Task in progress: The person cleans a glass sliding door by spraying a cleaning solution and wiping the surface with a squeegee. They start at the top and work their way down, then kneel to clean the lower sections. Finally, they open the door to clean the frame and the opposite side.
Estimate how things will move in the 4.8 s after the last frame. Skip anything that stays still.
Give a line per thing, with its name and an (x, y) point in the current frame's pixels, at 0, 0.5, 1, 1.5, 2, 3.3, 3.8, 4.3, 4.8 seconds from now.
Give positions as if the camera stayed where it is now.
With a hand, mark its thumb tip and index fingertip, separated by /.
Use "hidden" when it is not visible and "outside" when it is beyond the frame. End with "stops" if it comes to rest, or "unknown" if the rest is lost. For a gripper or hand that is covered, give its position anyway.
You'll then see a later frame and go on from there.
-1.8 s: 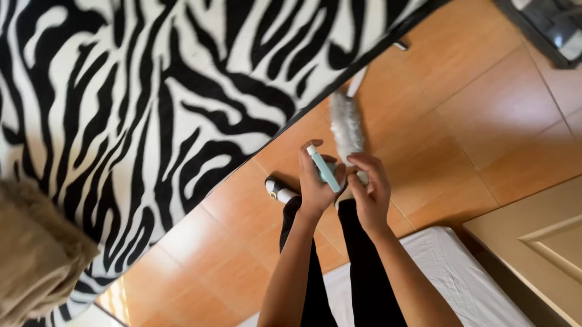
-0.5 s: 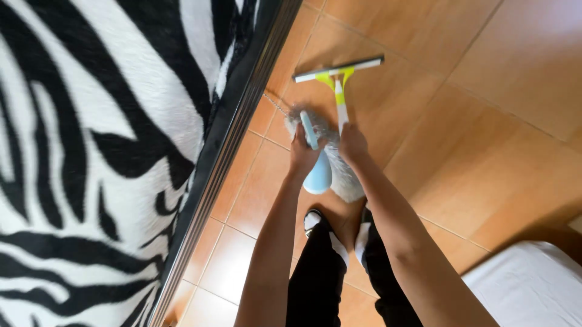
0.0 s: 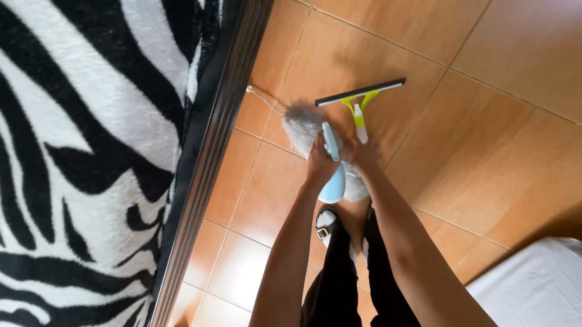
light blue spray bottle: (332, 173) (347, 197) hidden hidden hidden outside outside outside outside
green and white squeegee: (358, 115) (404, 137) hidden hidden hidden outside outside outside outside
left hand: (344, 151)/(329, 132) (359, 170)/(338, 146) unknown
right hand: (344, 145)/(349, 126) (392, 175)/(412, 153) unknown

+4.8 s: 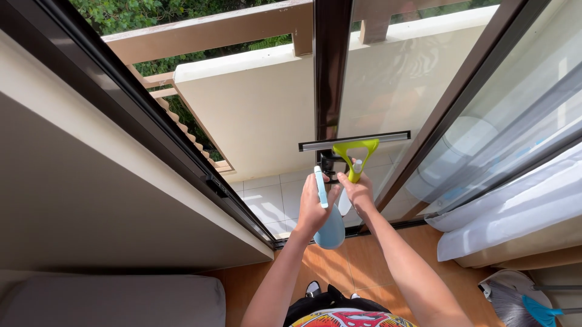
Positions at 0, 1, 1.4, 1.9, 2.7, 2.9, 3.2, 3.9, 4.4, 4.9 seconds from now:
light blue spray bottle: (327, 216) (291, 191) (313, 127) (313, 145) (287, 142) (282, 150) (280, 157) (276, 166) (257, 162) (267, 166)
green and white squeegee: (356, 167) (353, 160) (405, 144) (410, 118) outside (305, 41) (318, 78) (317, 134) (267, 64) (328, 35)
dark-framed sliding glass door: (414, 100) (327, 93) stops
left hand: (339, 188)/(327, 180) (289, 160)/(280, 151) (320, 69)/(309, 77) (317, 83)/(308, 80) (283, 84)/(270, 81) (280, 96)/(266, 91) (277, 105)/(264, 98) (274, 131)/(263, 126) (252, 125)/(239, 120) (264, 134)/(254, 128)
right hand: (340, 174)/(346, 168) (332, 169)/(339, 172) (375, 152)/(381, 157) (394, 128)/(408, 117) outside (295, 58)/(312, 56) (308, 91)/(322, 88) (310, 143)/(321, 139) (258, 79)/(274, 72) (313, 49)/(324, 48)

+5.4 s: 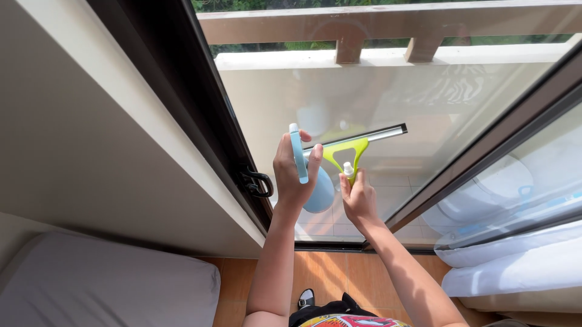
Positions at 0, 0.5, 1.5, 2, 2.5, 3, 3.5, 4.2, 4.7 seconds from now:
light blue spray bottle: (313, 180) (360, 170) (370, 183) (368, 189) (347, 208) (326, 224) (313, 246) (273, 240) (259, 225)
green and white squeegee: (349, 169) (443, 64) (426, 149) (466, 73) (410, 189) (385, 132) (346, 189) (303, 190) (323, 104)
left hand: (317, 147)/(308, 140) (375, 140)/(364, 127) (387, 153)/(377, 140) (387, 159)/(376, 148) (356, 176)/(350, 174) (331, 191)/(321, 186) (313, 216)/(303, 212) (278, 210)/(269, 205) (270, 200)/(264, 193)
right hand: (342, 176)/(352, 173) (429, 71)/(438, 70) (420, 150)/(424, 155) (454, 77)/(457, 75) (399, 189)/(399, 193) (372, 140)/(378, 142) (340, 194)/(349, 191) (296, 195)/(306, 190) (308, 107)/(317, 102)

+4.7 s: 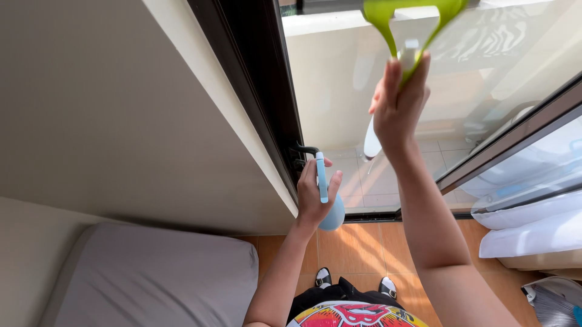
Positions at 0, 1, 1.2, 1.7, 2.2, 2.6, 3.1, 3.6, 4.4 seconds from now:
light blue spray bottle: (328, 200) (322, 197) (318, 197) (347, 201) (383, 209) (398, 211) (426, 222) (434, 226) (437, 230)
green and white squeegee: (410, 55) (372, 102) (366, 144) (416, 96) (457, 128) (448, 124) (507, 101) (436, 163) (440, 158)
left hand: (338, 173)/(329, 166) (333, 170)/(323, 162) (330, 170)/(320, 161) (361, 175)/(351, 165) (395, 179)/(383, 171) (404, 182)/(393, 177) (429, 193)/(418, 187) (436, 197)/(424, 191) (439, 201)/(428, 194)
right hand: (394, 60)/(399, 54) (361, 109)/(370, 113) (361, 147)/(366, 147) (404, 98)/(411, 99) (446, 130)/(442, 131) (440, 125)/(444, 120) (496, 104)/(488, 102) (430, 166)/(437, 165) (434, 159)/(438, 160)

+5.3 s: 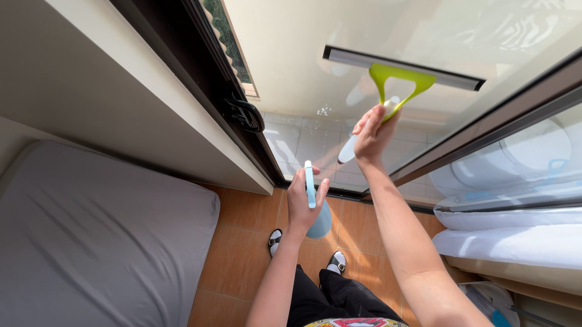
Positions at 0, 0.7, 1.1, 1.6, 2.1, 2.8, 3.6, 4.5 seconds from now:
light blue spray bottle: (316, 209) (279, 205) (278, 193) (282, 193) (287, 201) (281, 206) (290, 209) (312, 213)
green and white squeegee: (392, 105) (356, 123) (318, 151) (325, 138) (314, 171) (304, 172) (324, 180) (362, 168)
left hand: (326, 180)/(317, 172) (294, 181)/(287, 173) (288, 177)/(282, 167) (288, 180)/(284, 174) (291, 190)/(287, 184) (284, 194)/(280, 190) (295, 196)/(291, 192) (320, 203)/(317, 196)
right hand: (383, 106)/(378, 107) (346, 125)/(345, 124) (311, 151)/(317, 153) (316, 141)/(320, 140) (308, 172)/(312, 172) (300, 173)/(306, 170) (319, 183)/(323, 182) (355, 172)/(360, 169)

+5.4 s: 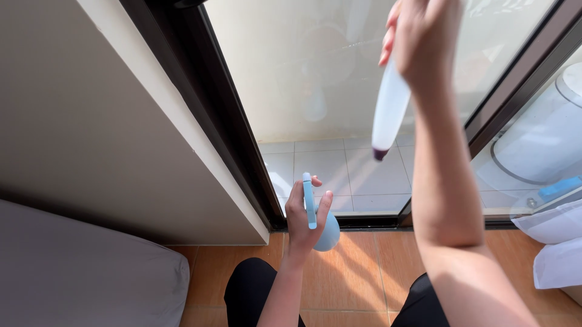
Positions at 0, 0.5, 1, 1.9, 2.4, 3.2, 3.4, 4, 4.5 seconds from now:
light blue spray bottle: (321, 221) (333, 220) (331, 217) (310, 219) (292, 225) (286, 230) (287, 232) (286, 233) (328, 218)
green and white squeegee: (406, 50) (377, 128) (420, 63) (332, 92) (328, 126) (322, 190) (330, 158) (322, 204) (379, 162)
left hand: (328, 193)/(318, 185) (343, 193)/(333, 183) (340, 191)/(331, 183) (315, 193)/(306, 186) (296, 199)/(287, 193) (289, 207)/(282, 202) (290, 208)/(283, 205) (290, 211)/(283, 205) (336, 198)/(329, 191)
right hand: (386, 21)/outside (369, 131)/(403, 110) (414, 65)/(456, 47) (326, 98)/(363, 77) (324, 133)/(357, 106) (316, 193)/(336, 178) (320, 159)/(323, 161) (317, 203)/(321, 206) (372, 162)/(373, 162)

